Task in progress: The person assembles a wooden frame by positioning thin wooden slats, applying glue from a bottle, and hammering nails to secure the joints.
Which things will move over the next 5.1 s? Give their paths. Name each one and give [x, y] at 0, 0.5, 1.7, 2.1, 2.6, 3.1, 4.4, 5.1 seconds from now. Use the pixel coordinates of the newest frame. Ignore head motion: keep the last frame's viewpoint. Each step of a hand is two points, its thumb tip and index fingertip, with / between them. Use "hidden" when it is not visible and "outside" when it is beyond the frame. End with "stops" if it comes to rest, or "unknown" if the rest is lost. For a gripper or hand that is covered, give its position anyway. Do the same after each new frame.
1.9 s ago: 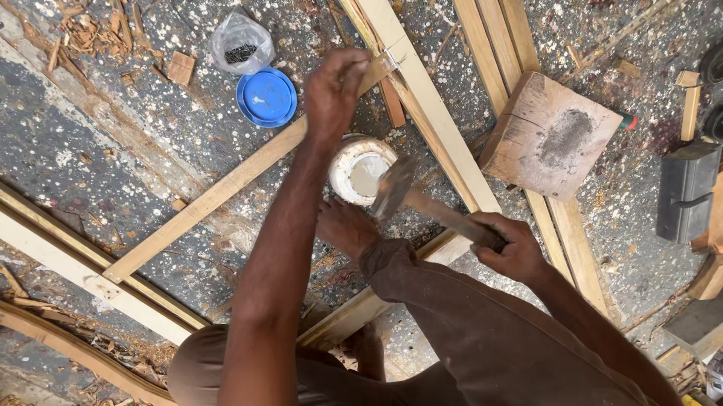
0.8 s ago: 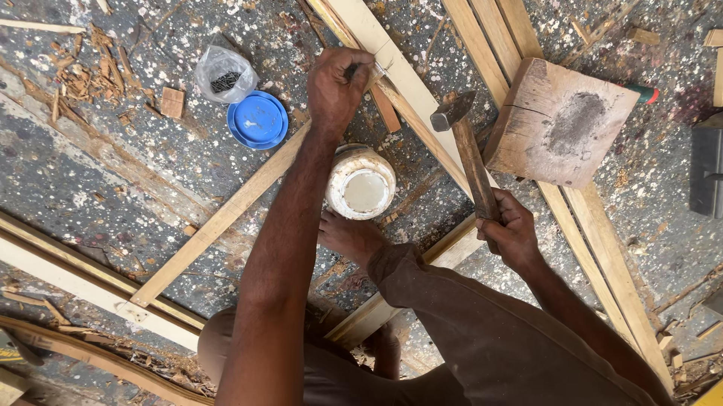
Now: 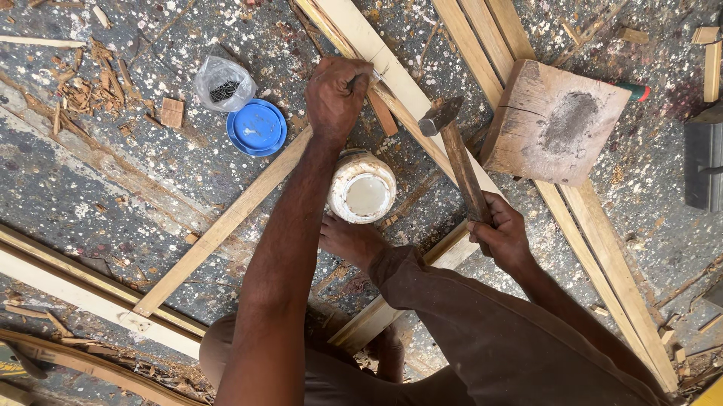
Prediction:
hammer with wooden handle: [458, 156] [469, 141] [415, 95] [404, 95] [412, 93] [415, 93] [407, 89] [406, 82]
left hand: [365, 71]/[368, 70] [369, 73]/[369, 73] [364, 73]/[355, 49] [364, 74]/[354, 51] [366, 86]/[353, 54] [361, 99]/[349, 72] stops
right hand: [469, 224]/[471, 197] [469, 217]/[476, 189] [432, 133]/[437, 111] [431, 137]/[433, 114] [434, 137]/[440, 112] [438, 126]/[438, 106] [431, 129]/[432, 104] [429, 124]/[429, 106]

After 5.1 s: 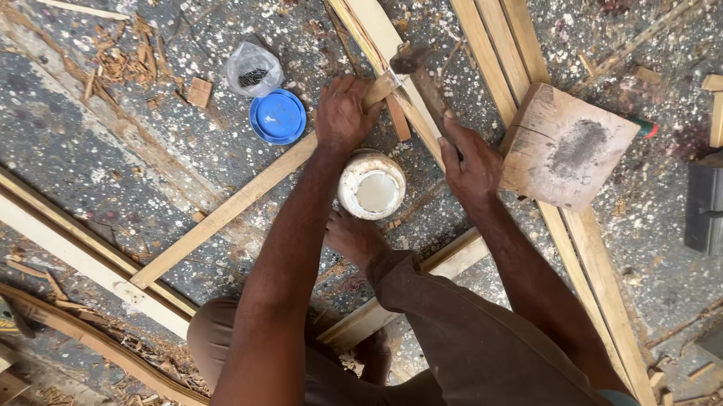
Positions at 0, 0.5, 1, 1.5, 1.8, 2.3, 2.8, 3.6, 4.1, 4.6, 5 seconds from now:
hammer with wooden handle: [429, 98] [420, 104] [442, 90] [473, 83] [473, 83] [473, 83] [473, 83] [473, 83] [473, 83] [464, 99] [427, 105]
small reddish wood strip: [399, 118] [399, 118] [399, 118] [399, 118] [399, 118] [399, 118] [400, 111] [369, 91] [369, 91] [359, 85] [359, 85]
wooden frame with crossbar: [261, 184] [261, 184] [261, 184] [261, 184] [261, 184] [266, 186] [267, 186] [274, 190] [255, 184] stops
left hand: [376, 110]/[366, 84] [374, 111]/[363, 85] [371, 110]/[363, 86] [383, 124]/[375, 99] [397, 153]/[397, 120] [405, 122]/[401, 109] [372, 95]/[379, 85] [359, 111]/[350, 91] [361, 104]/[351, 86] [371, 127]/[363, 99] [373, 124]/[366, 98]
right hand: [442, 139]/[443, 123] [437, 142]/[440, 119] [445, 136]/[458, 106] [443, 144]/[464, 103] [427, 157]/[453, 106] [430, 160]/[453, 112] [433, 164]/[457, 113] [435, 167]/[457, 121] [455, 149]/[476, 108] [466, 129]/[480, 110] [441, 139]/[448, 118]

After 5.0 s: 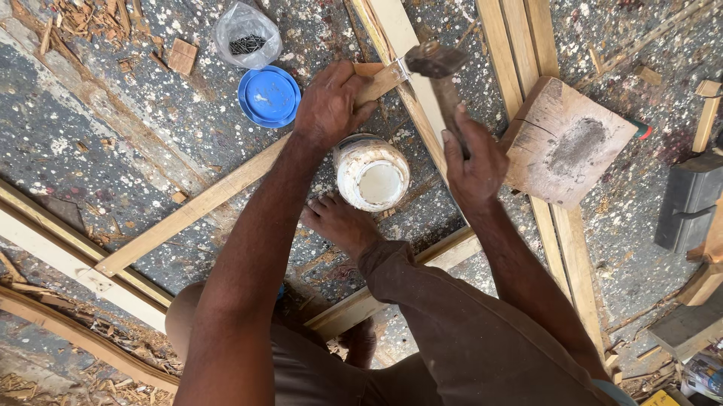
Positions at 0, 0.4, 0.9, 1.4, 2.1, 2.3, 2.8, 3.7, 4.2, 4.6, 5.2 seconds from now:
hammer with wooden handle: [447, 99] [451, 100] [421, 93] [455, 90] [439, 96] [415, 100] [446, 93] [424, 102] [417, 104] [421, 95] [451, 163]
right hand: [445, 129]/[454, 107] [447, 124]/[455, 105] [439, 124]/[447, 100] [449, 120]/[459, 101] [438, 124]/[446, 105] [432, 124]/[437, 101] [444, 126]/[452, 106] [437, 129]/[439, 111] [430, 125]/[436, 98] [433, 126]/[442, 100] [449, 173]/[462, 148]

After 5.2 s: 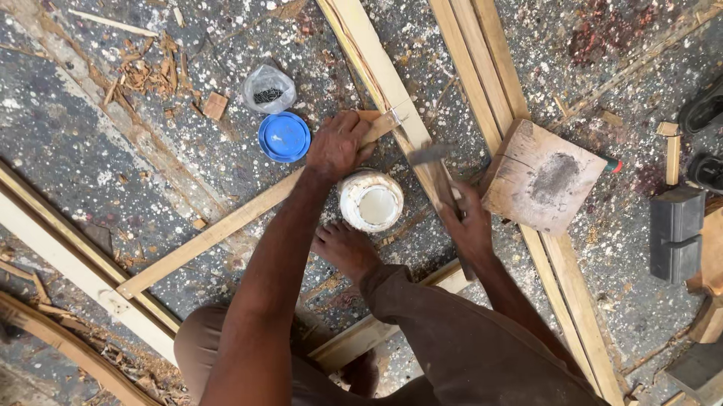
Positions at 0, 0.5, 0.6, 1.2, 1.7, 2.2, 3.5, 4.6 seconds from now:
hammer with wooden handle: [443, 189] [423, 238] [422, 236] [422, 254] stops
white glue jar: [371, 201] [371, 201] [371, 201] [371, 201] [367, 213] [373, 213] [434, 116] [444, 107]
left hand: [373, 148]/[367, 122] [383, 150]/[393, 113] [382, 151]/[392, 120] [302, 248]/[293, 250] [300, 237]/[295, 240] [296, 232]/[289, 243] stops
right hand: [442, 204]/[453, 182] [423, 259]/[430, 238] [423, 254]/[433, 234] [416, 240]/[434, 204] [367, 246]/[380, 190] [376, 244]/[393, 188] [392, 170]/[413, 119] [434, 133]/[492, 71]

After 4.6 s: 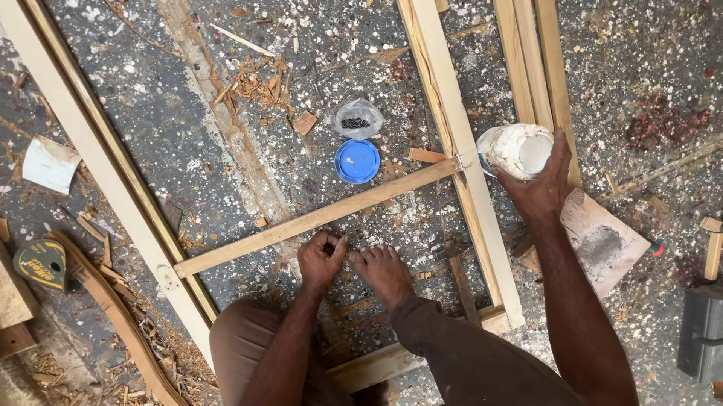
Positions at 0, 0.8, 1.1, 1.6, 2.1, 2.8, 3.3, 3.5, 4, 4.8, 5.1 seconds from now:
thick square wooden block: [593, 242] [593, 242] [593, 242] [593, 242] [593, 242] [597, 244] [600, 239] [634, 235] [676, 257] stops
left hand: [343, 240]/[336, 249] [345, 240]/[338, 249] [345, 240]/[338, 249] [346, 241]/[339, 249] [347, 243]/[340, 251] [341, 242]/[337, 249] [337, 243]/[333, 250] [339, 242]/[334, 249] [341, 239]/[337, 247] [351, 231]/[340, 241] [361, 234]/[350, 239]
right hand: [496, 173]/[563, 129] [547, 189]/[579, 170] [552, 188]/[580, 172] [571, 188]/[583, 173] [567, 188]/[585, 173] [538, 215]/[585, 190] [527, 251]/[552, 225] [577, 248]/[590, 226] [546, 225]/[558, 214] [622, 164]/[633, 147] [529, 74]/[535, 47]

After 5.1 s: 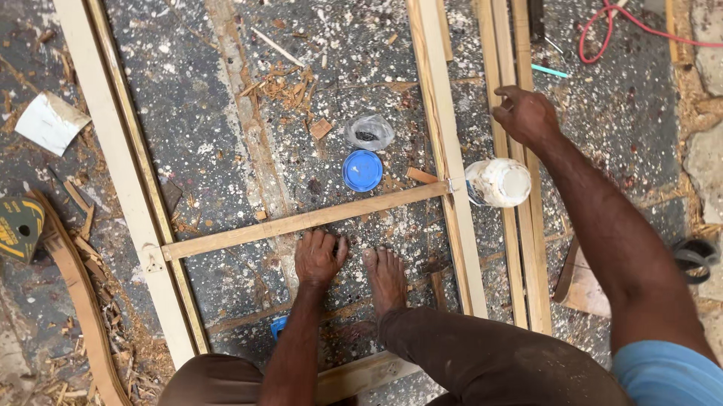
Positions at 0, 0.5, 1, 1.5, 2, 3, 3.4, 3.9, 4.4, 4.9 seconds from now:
thin pale wooden slat: [444, 28] [444, 28] [444, 28] [444, 28] [444, 28] outside [318, 37] [261, 70] [363, 45] [323, 108]
left hand: [346, 239]/[334, 244] [355, 239]/[344, 239] [356, 234]/[347, 239] [358, 249]/[349, 246] [311, 226]/[297, 228] [296, 208]/[280, 221] [295, 163]/[284, 162] [270, 206]/[254, 201] [273, 198]/[261, 183] [287, 186]/[264, 167]
right hand: [499, 110]/[504, 90] [463, 44]/[487, 34] [454, 46]/[466, 41] [454, 36]/[466, 36] [480, 49]/[494, 40] [487, 12]/[493, 1] [309, 161]/[305, 157] [334, 135]/[328, 126] outside/[381, 5] [387, 5]/[380, 5]

